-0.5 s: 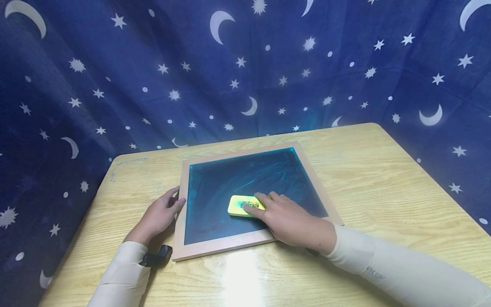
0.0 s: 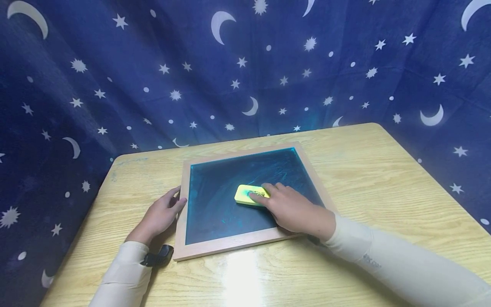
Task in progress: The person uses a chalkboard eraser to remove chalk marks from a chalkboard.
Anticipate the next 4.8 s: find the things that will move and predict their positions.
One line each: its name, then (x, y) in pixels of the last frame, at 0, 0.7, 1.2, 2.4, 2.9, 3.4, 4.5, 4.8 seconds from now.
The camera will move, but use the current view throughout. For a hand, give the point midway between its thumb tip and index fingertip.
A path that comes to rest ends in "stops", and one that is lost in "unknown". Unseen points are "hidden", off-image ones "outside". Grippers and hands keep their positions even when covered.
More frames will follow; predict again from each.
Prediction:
yellow chalkboard eraser: (253, 195) (273, 175) (277, 173) (246, 190) (233, 208) (237, 203) (285, 185) (286, 186)
right hand: (262, 201) (281, 181) (285, 179) (254, 197) (244, 216) (247, 211) (294, 194) (293, 194)

